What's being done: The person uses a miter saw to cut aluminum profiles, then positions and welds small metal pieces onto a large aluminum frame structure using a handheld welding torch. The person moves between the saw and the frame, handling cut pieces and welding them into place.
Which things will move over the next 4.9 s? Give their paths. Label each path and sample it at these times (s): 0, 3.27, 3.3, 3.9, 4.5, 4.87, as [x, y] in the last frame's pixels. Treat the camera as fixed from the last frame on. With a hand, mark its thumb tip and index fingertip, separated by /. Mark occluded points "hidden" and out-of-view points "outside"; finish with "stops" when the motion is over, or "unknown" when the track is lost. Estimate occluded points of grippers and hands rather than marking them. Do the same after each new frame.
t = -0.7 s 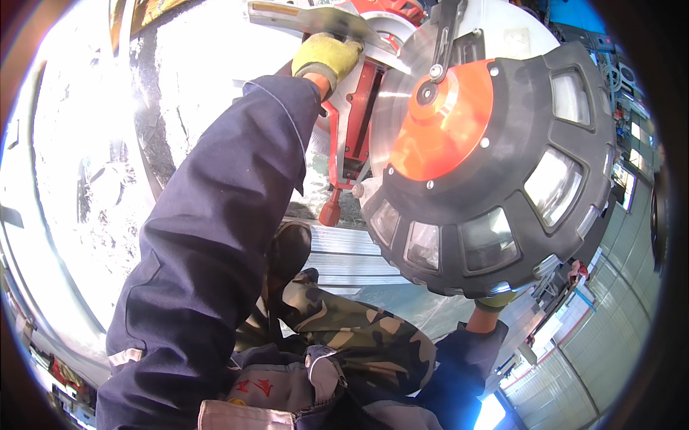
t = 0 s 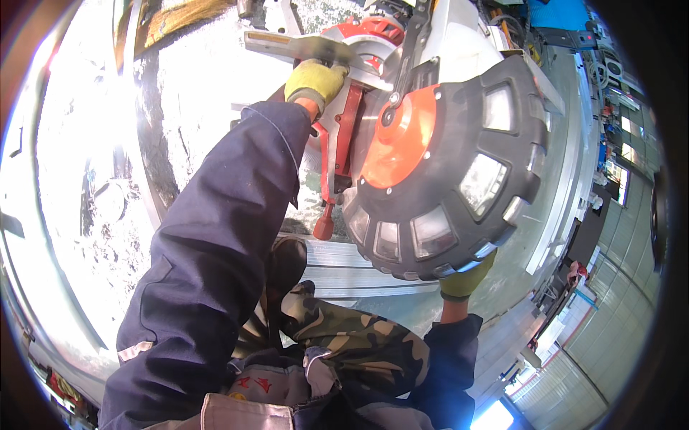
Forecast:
bunch of short aluminum tube pieces: [332, 63] outside outside hidden hidden outside
left hand: [342, 66]/[326, 75] outside outside unknown
right hand: [440, 240]/[474, 225] [392, 300]/[408, 261] [416, 327]/[438, 283] unknown

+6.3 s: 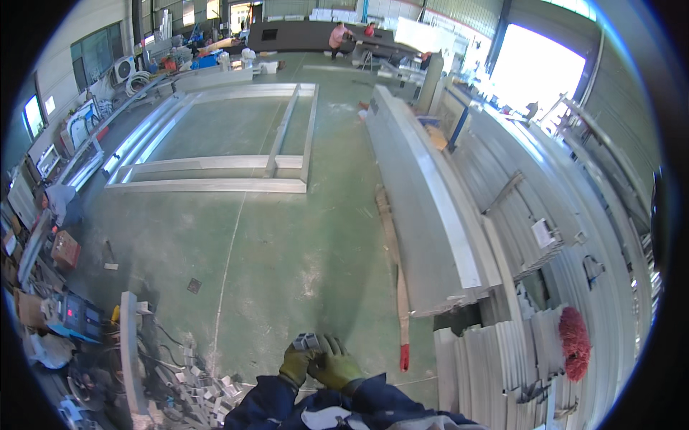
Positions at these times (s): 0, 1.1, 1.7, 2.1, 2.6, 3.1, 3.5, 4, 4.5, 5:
bunch of short aluminum tube pieces: [307, 343] [305, 178] [294, 159] [311, 111] [303, 108] [319, 87] [322, 84] [336, 86] [365, 77] [368, 82]
left hand: [319, 350]/[316, 344] [312, 182]/[305, 180] [302, 158]/[297, 160] [317, 112]/[312, 112] [309, 108]/[306, 110] [323, 87]/[319, 88] [326, 84]/[322, 86] [338, 86]/[335, 87] [367, 77]/[365, 78] [371, 83]/[368, 84]
right hand: [309, 369]/[322, 338] [392, 238]/[397, 250] [373, 153]/[378, 159] [372, 145]/[374, 152] [361, 113]/[363, 119] [360, 107]/[362, 113] [361, 107]/[364, 111] [372, 101]/[373, 103] [375, 99]/[376, 101] [402, 97]/[402, 101]

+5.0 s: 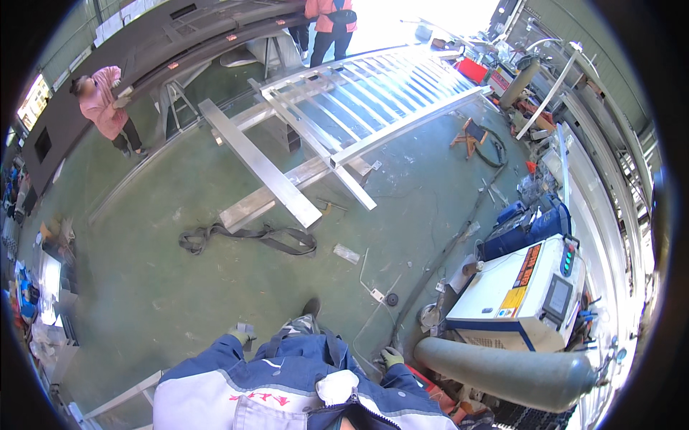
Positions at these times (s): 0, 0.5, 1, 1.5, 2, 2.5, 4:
bunch of short aluminum tube pieces: [244, 329] [306, 268] [330, 243] [359, 231] [395, 167] [391, 150] [393, 186]
left hand: [257, 338]/[246, 328] [312, 284]/[311, 272] [343, 250]/[331, 247] [368, 234]/[356, 235] [407, 166]/[398, 167] [399, 146]/[396, 151] [397, 179]/[394, 185]
right hand: [381, 349]/[382, 347] [409, 324]/[410, 323] [423, 308]/[419, 306] [455, 225]/[453, 226] [431, 172]/[430, 172] [399, 154]/[393, 155] [376, 147]/[376, 145]

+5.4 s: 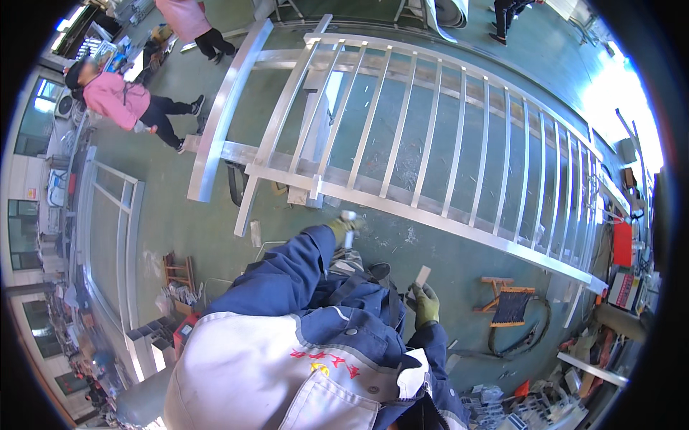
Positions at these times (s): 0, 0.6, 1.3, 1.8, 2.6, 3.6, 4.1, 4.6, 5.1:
bunch of short aluminum tube pieces: [349, 217] [314, 230] [331, 223] [325, 219] [300, 186] [357, 215] [395, 229] [435, 243] [439, 238]
short aluminum tube piece: [422, 276] hidden hidden hidden hidden hidden [398, 304] [428, 339] [448, 324]
left hand: [367, 225]/[368, 226] [325, 235]/[314, 240] [337, 228]/[325, 230] [333, 225]/[321, 227] [313, 189]/[300, 187] [363, 223]/[359, 213] [399, 239]/[397, 225] [438, 248]/[434, 238] [444, 245]/[438, 238]
right hand: [414, 283]/[412, 281] [406, 316]/[408, 314] [393, 301]/[398, 299] [389, 296]/[394, 295] [390, 301]/[395, 296] [384, 305]/[391, 303] [389, 316]/[391, 313] [418, 345]/[419, 340] [434, 353]/[434, 351]

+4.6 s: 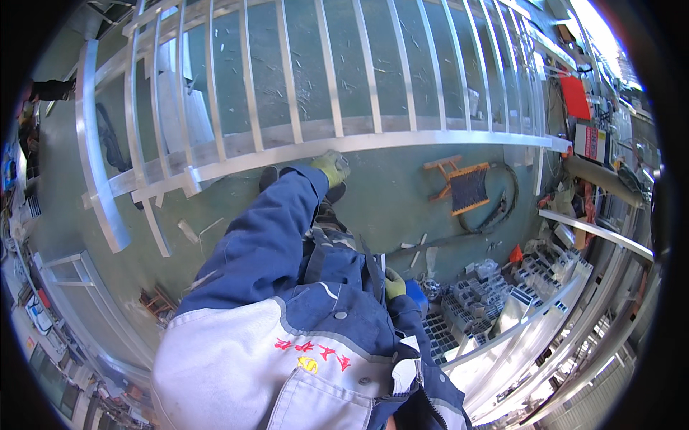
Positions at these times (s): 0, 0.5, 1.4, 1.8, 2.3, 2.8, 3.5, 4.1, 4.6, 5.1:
bunch of short aluminum tube pieces: [340, 163] [344, 153] [371, 159] [367, 154] [369, 158] [365, 157] [344, 160] [338, 164] [348, 163] [362, 159]
short aluminum tube piece: [382, 263] [396, 240] [423, 192] [416, 178] [406, 132] [402, 138] [407, 140] stops
left hand: [345, 169]/[338, 157] [354, 158]/[344, 152] [378, 165]/[365, 150] [374, 158]/[364, 151] [380, 160]/[362, 147] [376, 161]/[363, 150] [357, 162]/[340, 154] [352, 163]/[328, 152] [361, 165]/[338, 152] [377, 160]/[354, 160]
right hand: [376, 270]/[376, 263] [397, 272]/[397, 266] [417, 204]/[416, 203] [411, 189]/[411, 185] [397, 145]/[407, 132] [390, 152]/[403, 135] [518, 145]/[524, 143] [498, 136]/[500, 130] [467, 143]/[468, 132] [432, 155]/[428, 142]

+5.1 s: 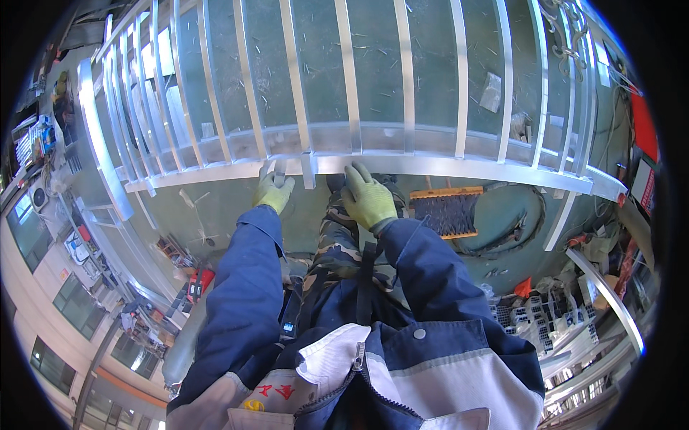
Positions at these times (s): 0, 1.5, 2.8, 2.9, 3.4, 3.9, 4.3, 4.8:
bunch of short aluminum tube pieces: [279, 178] [241, 175] [199, 176] [210, 176] [250, 181] [266, 182] [255, 203] [254, 213]
short aluminum tube piece: [309, 170] [321, 160] [336, 168] [335, 167] [330, 167] [329, 155] [327, 156] [319, 156]
left hand: [292, 182]/[275, 176] [245, 169]/[238, 169] [205, 174]/[202, 171] [215, 175]/[211, 169] [253, 183]/[248, 168] [270, 186]/[265, 170] [264, 205]/[260, 204] [262, 218]/[259, 210]
right hand: [350, 190]/[354, 168] [326, 174]/[325, 164] [333, 173]/[340, 163] [331, 173]/[338, 164] [326, 176]/[332, 165] [322, 175]/[331, 161] [322, 170]/[328, 166] [316, 167]/[318, 158]

